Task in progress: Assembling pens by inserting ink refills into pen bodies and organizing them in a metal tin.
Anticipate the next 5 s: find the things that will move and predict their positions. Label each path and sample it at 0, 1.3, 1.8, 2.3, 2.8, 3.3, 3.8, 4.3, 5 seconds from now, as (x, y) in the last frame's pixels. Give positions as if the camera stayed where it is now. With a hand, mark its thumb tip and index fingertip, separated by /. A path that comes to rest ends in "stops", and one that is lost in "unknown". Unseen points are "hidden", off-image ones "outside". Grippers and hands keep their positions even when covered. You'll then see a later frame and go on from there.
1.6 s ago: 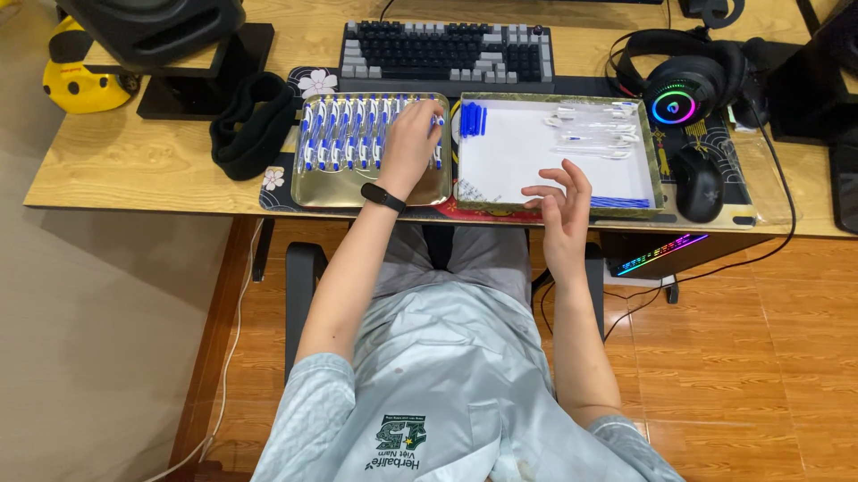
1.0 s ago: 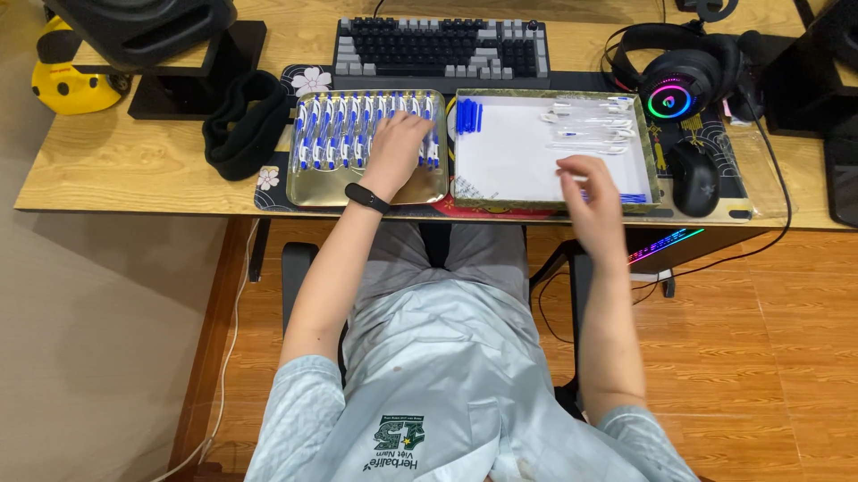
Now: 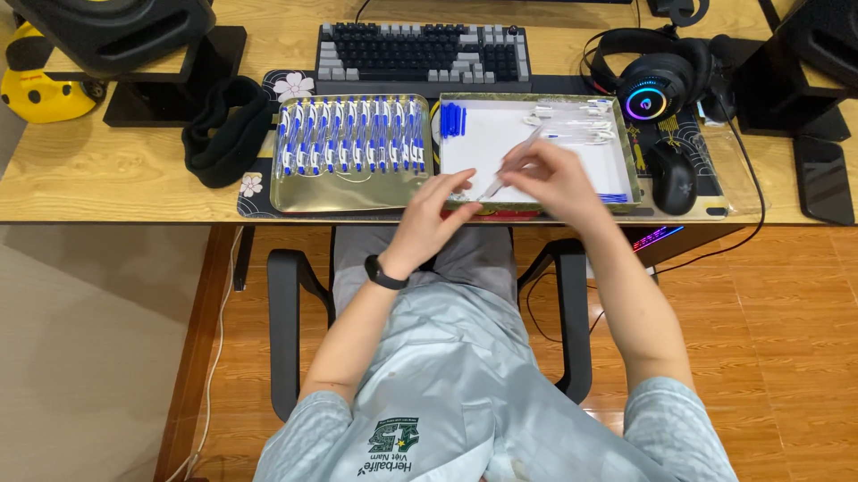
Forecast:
clear pen barrel with white clip: (513, 162) (415, 223) (428, 213) (434, 216) (439, 215) (439, 218) (442, 216) (438, 215) (432, 211)
left hand: (476, 206)/(477, 175) (422, 220)/(421, 211) (429, 221)/(432, 213) (434, 224)/(432, 212) (438, 226)/(438, 211) (439, 227)/(437, 212) (442, 226)/(442, 210) (439, 226)/(439, 211) (432, 221)/(432, 210)
right hand: (504, 179)/(505, 161) (453, 181)/(457, 179) (481, 177)/(486, 175) (498, 164)/(492, 154) (462, 206)/(455, 200) (459, 204)/(454, 198) (460, 208)/(454, 189) (567, 169)/(566, 161) (575, 203)/(573, 197)

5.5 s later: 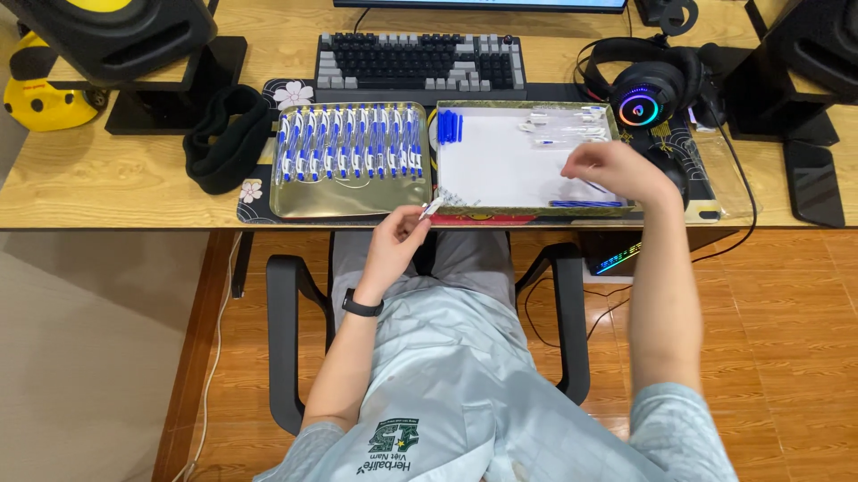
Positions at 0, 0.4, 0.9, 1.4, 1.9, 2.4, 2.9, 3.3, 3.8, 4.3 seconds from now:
clear pen barrel with white clip: (425, 213) (450, 237) (429, 229) (442, 232) (444, 235) (445, 235) (439, 232) stops
thin blue ink refill: (594, 185) (470, 246) (477, 219) (487, 199) (497, 201) (489, 207) (472, 215) (470, 218) hidden hidden
left hand: (426, 225)/(426, 210) (465, 252)/(460, 230) (445, 235)/(439, 237) (458, 243)/(451, 223) (453, 239)/(456, 222) (454, 239)/(457, 224) (446, 237)/(448, 222) stops
right hand: (567, 176)/(563, 171) (472, 251)/(466, 242) (490, 216)/(484, 209) (480, 204)/(480, 182) (491, 204)/(515, 174) (486, 206)/(521, 180) (510, 196)/(518, 189) (495, 204)/(502, 194) (500, 195)/(488, 186) (476, 157)/(461, 138)

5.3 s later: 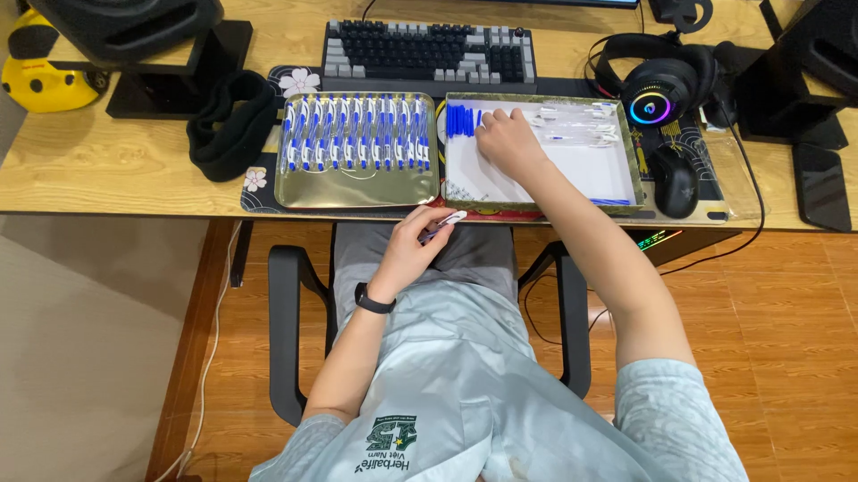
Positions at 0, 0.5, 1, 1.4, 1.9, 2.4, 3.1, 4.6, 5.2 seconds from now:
blue pen plunger: (480, 120) (487, 160) (505, 191) (486, 215) (465, 225) (466, 227) (474, 213) hidden hidden
right hand: (489, 140)/(486, 136) (495, 164)/(482, 152) (509, 190)/(516, 169) (493, 211)/(501, 203) (470, 223)/(480, 217) (465, 232)/(471, 224) (486, 212)/(484, 208) (485, 213)/(453, 213) (482, 221)/(457, 217)

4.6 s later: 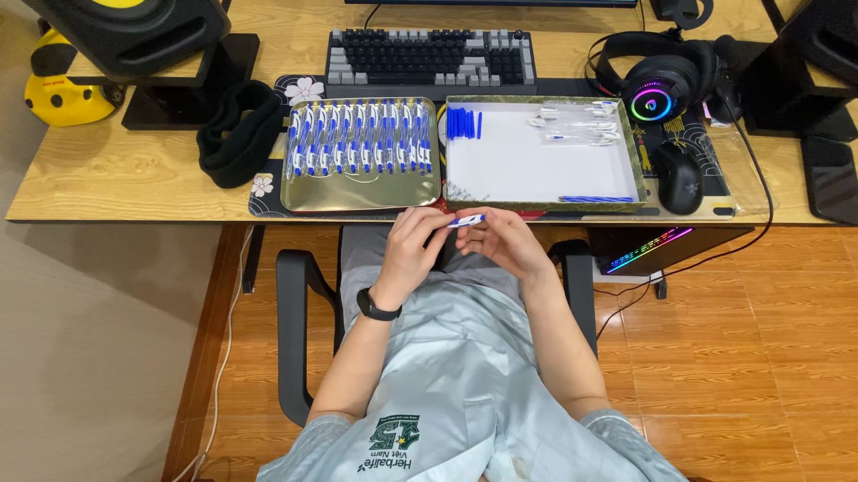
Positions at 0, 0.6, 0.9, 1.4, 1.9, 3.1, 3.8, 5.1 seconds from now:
clear pen barrel with white clip: (456, 222) (455, 227) (426, 206) (456, 226) (442, 212) hidden hidden hidden
left hand: (448, 227)/(456, 219) (451, 229)/(456, 221) (424, 212)/(429, 199) (449, 228)/(455, 221) (438, 222)/(445, 209) (310, 126)/(309, 123) (312, 132)/(304, 130) (449, 217)/(449, 264)
right hand: (488, 214)/(457, 214) (486, 221)/(461, 218) (499, 205)/(473, 193) (489, 219)/(461, 217) (500, 213)/(473, 208) (507, 201)/(490, 204) (506, 200)/(490, 205) (553, 184)/(555, 179)

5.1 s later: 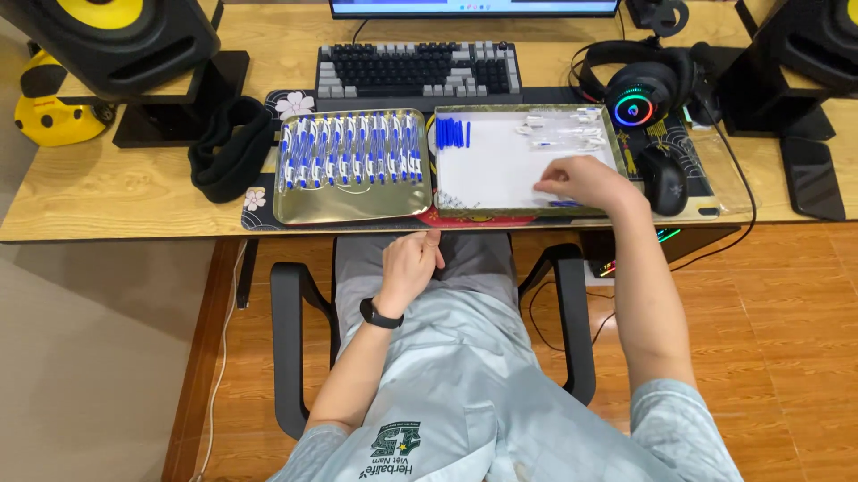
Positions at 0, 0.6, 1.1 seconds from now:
right hand: (538, 189)/(541, 184) (559, 162)/(558, 145) (554, 169)/(554, 163)

